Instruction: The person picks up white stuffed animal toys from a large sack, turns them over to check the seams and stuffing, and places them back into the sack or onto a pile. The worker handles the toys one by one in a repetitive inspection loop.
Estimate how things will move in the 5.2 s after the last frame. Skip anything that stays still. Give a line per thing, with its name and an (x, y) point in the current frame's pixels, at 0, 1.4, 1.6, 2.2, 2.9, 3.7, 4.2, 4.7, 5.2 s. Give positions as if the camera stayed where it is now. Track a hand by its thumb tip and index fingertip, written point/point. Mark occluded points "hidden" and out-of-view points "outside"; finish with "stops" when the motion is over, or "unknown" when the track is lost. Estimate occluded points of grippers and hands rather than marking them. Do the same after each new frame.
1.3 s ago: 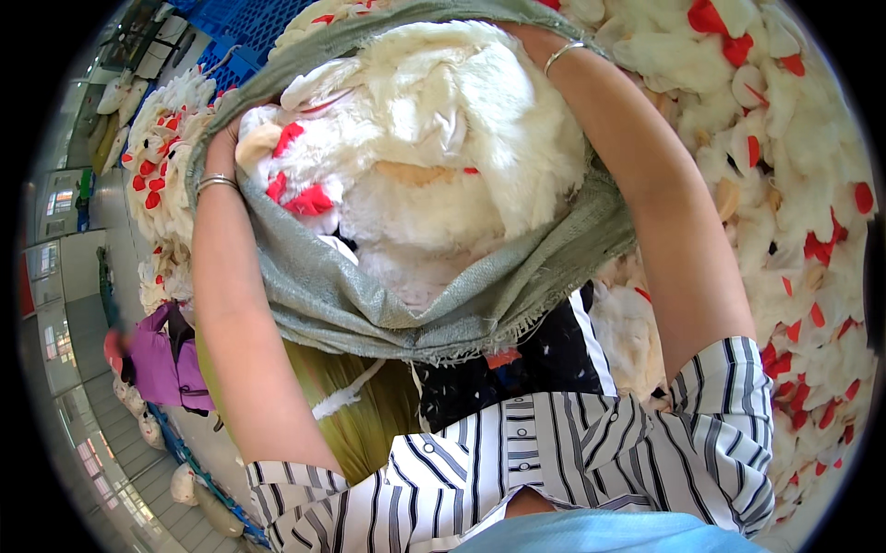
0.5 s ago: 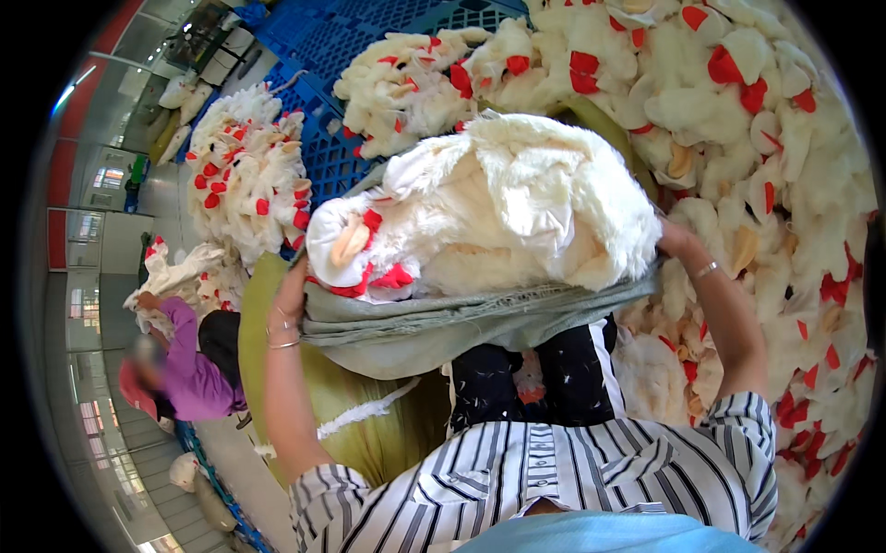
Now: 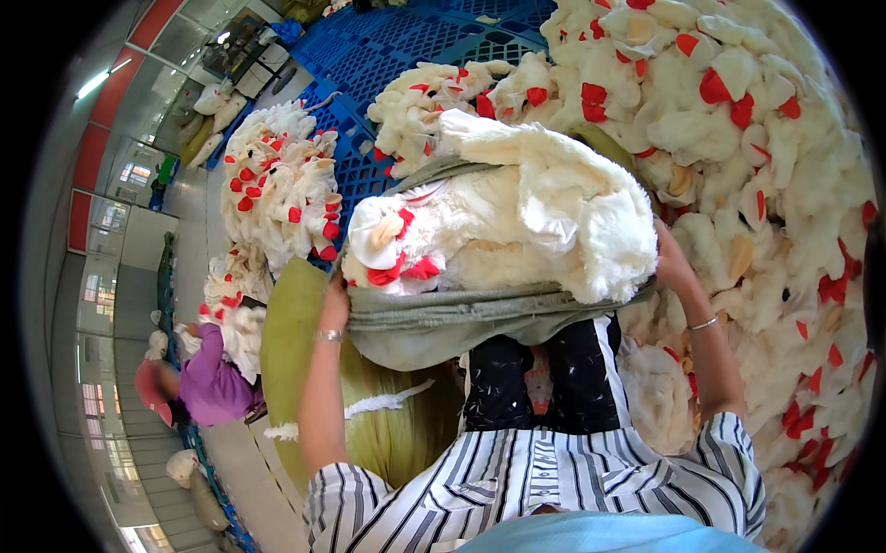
grey-green woven sack: (478, 315) (460, 279) stops
bunch of white plush toy skins: (498, 218) (497, 258) (503, 336) (513, 391) (493, 349) (486, 406) (486, 389) (479, 392) (463, 419)
white plush lamb skin with red feet: hidden hidden hidden hidden hidden hidden (625, 391) (639, 391) (583, 392)
left hand: (353, 278)/(351, 263) (443, 249)/(445, 221) (470, 313)/(497, 302) (429, 379)/(412, 341) (388, 260)/(375, 243) (487, 314)/(488, 271) (453, 320)/(445, 287) (444, 259)/(439, 236) (462, 241)/(451, 219)
right hand: (632, 255)/(635, 217) (504, 277)/(500, 254) (510, 359)/(505, 337) (603, 365)/(587, 346) (499, 227)/(507, 225) (528, 395)/(512, 358) (671, 354)/(664, 356) (696, 360)/(671, 364) (520, 361)/(523, 360)

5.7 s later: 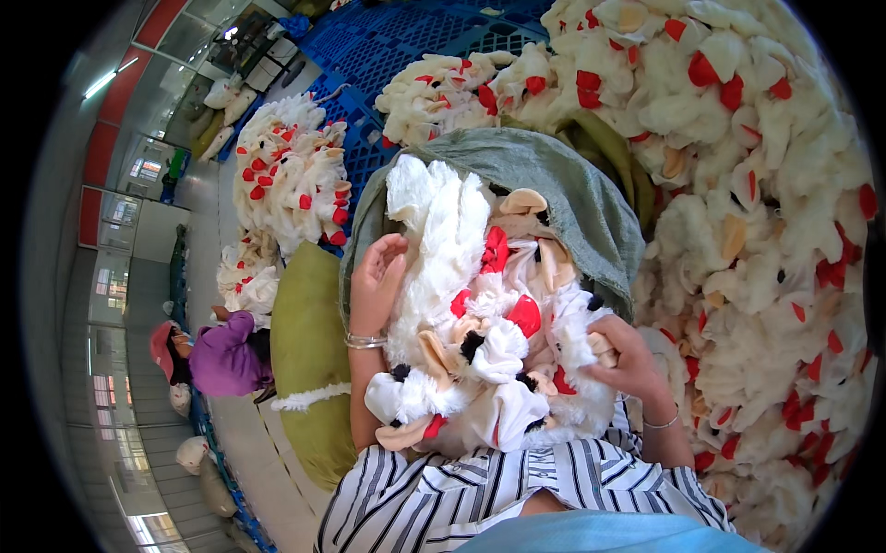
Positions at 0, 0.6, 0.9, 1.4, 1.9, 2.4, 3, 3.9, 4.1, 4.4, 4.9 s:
white plush lamb skin with red feet: (584, 353) (686, 271) (549, 275) (482, 290) (463, 320) (511, 330) (503, 354) (498, 337) (488, 345) (490, 358) (489, 342)
left hand: (407, 261)/(402, 238) (518, 325)/(530, 297) (498, 325)/(505, 288) (366, 415)/(408, 364) (355, 233)/(376, 188) (444, 279)/(430, 224) (321, 310)/(324, 287) (346, 296)/(354, 300) (375, 284)/(376, 263) (468, 283)/(467, 251) (445, 232)/(457, 216)
right hand: (588, 364)/(594, 336) (750, 218)/(763, 187) outside (456, 93)/(469, 125) (416, 146)/(430, 168) (553, 194)/(528, 176) (563, 195)/(557, 163) (566, 200)/(562, 189) (525, 200)/(518, 202) (487, 126)/(480, 131) (494, 289)/(499, 266)

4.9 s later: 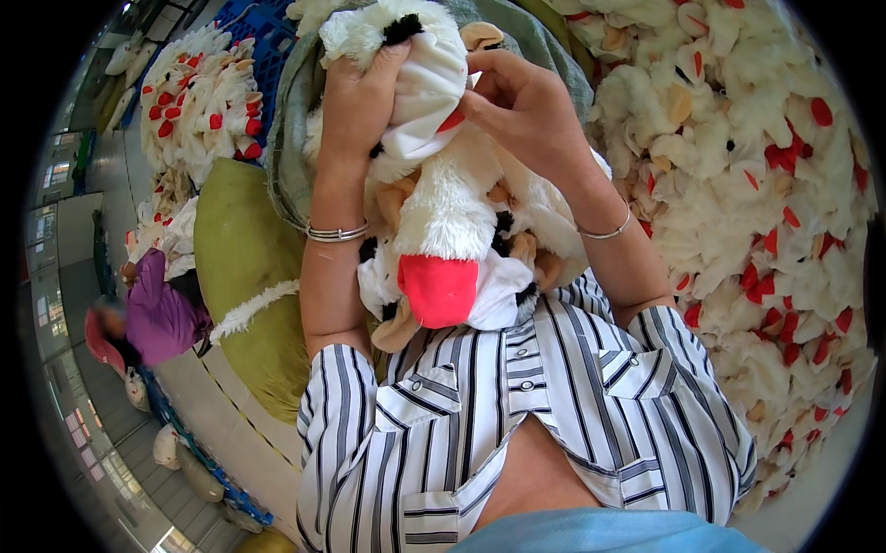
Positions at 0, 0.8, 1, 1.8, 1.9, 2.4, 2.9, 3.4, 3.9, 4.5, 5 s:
white plush lamb skin with red feet: (457, 166) (448, 110) (467, 101) (484, 114) (487, 120) (501, 119) (502, 128) (497, 124) (511, 130) (508, 133) (506, 142)
left hand: (403, 40)/(411, 33) outside (406, 37)/(401, 23) (477, 79)/(475, 30) (498, 107)/(500, 57) (496, 104)/(496, 81) (531, 76)/(528, 51) (509, 54)/(494, 50) (549, 89)/(549, 73) (532, 73)/(536, 70) (502, 83)/(504, 77)
right hand: (462, 99)/(463, 79) outside (504, 71)/(505, 60) (507, 169)/(503, 136) (531, 106)/(539, 74) (563, 23)/(555, 25) (590, 62)/(582, 32) (614, 71)/(602, 65) (550, 80)/(545, 71) (556, 72)/(550, 66) (551, 95)/(532, 70)

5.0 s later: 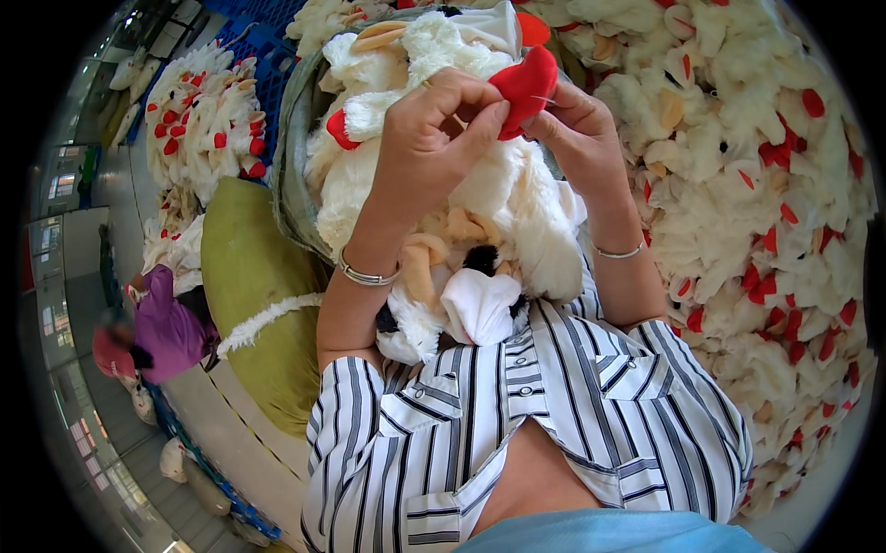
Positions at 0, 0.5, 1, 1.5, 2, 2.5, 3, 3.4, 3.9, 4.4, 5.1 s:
white plush lamb skin with red feet: (491, 159) (487, 163) (485, 155) (481, 130) (475, 115) (464, 109) (486, 112) (569, 147) (578, 179) hidden hidden
white plush lamb skin with red feet: hidden hidden hidden hidden hidden hidden hidden (397, 112) (397, 112) (401, 115) (359, 144)
left hand: (484, 102)/(487, 96) (493, 110)/(491, 98) (504, 127)/(506, 113) (357, 63)/(361, 75) (366, 0)/(369, 16) (356, 124)/(355, 99) (195, 121)/(213, 127) (378, 142)/(397, 138) (445, 167)/(456, 161) (398, 126)/(387, 107) outside
right hand: (532, 111)/(514, 88) (518, 123)/(506, 120) (549, 121)/(548, 84) (582, 154)/(569, 144) (519, 200)/(514, 194) (592, 140)/(574, 130) (691, 74)/(678, 57) (646, 32)/(630, 33) (567, 156)/(562, 140) (805, 162)/(792, 138) (413, 158)/(402, 95)

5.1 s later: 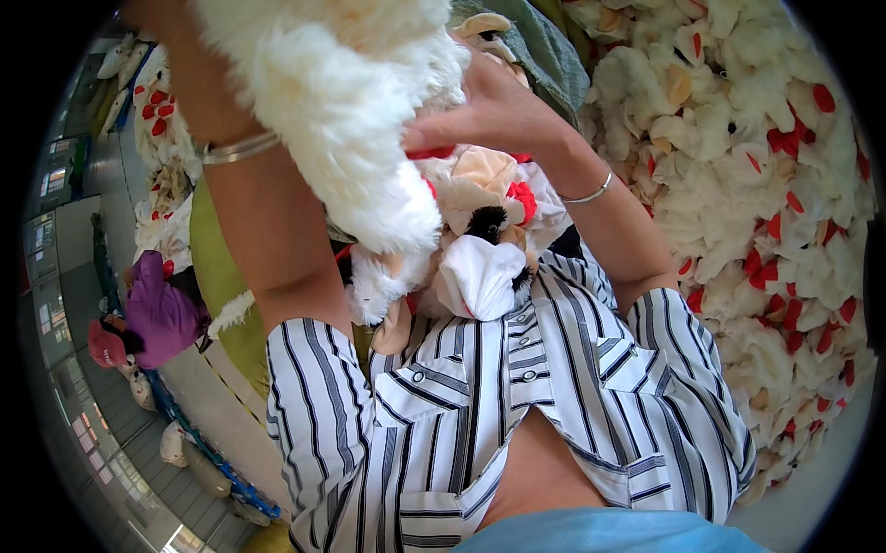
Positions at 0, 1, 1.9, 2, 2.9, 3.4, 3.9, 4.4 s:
white plush lamb skin with red feet: (346, 104) (444, 106) (451, 87) (452, 87) (444, 137) (410, 176) (356, 114) (346, 157)
left hand: outside (307, 105)/(308, 113) (398, 148)/(365, 114) (402, 152)/(365, 110) (386, 89)/(386, 67) (260, 111)/(243, 79) (126, 184)/(119, 152) (119, 197)/(140, 171)
right hand: (407, 118)/(396, 51) (571, 151)/(585, 158) (381, 120)/(394, 106) (384, 118)/(398, 111) (434, 7)/(422, 43) outside outside outside

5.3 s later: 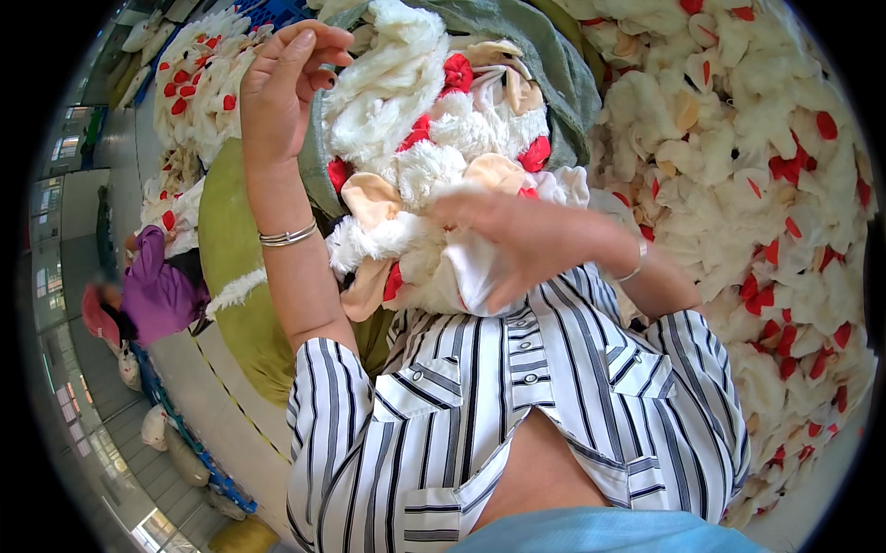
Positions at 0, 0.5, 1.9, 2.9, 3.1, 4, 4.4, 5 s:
white plush lamb skin with red feet: (478, 270) (521, 103) (466, 187) (416, 133) (398, 114) (455, 136) (426, 124) (407, 113)
left hand: (300, 41)/(321, 31) (384, 96)/(402, 77) (437, 144)/(456, 96) unknown
right hand: (489, 286)/(443, 208) outside (435, 10)/(421, 1) unknown

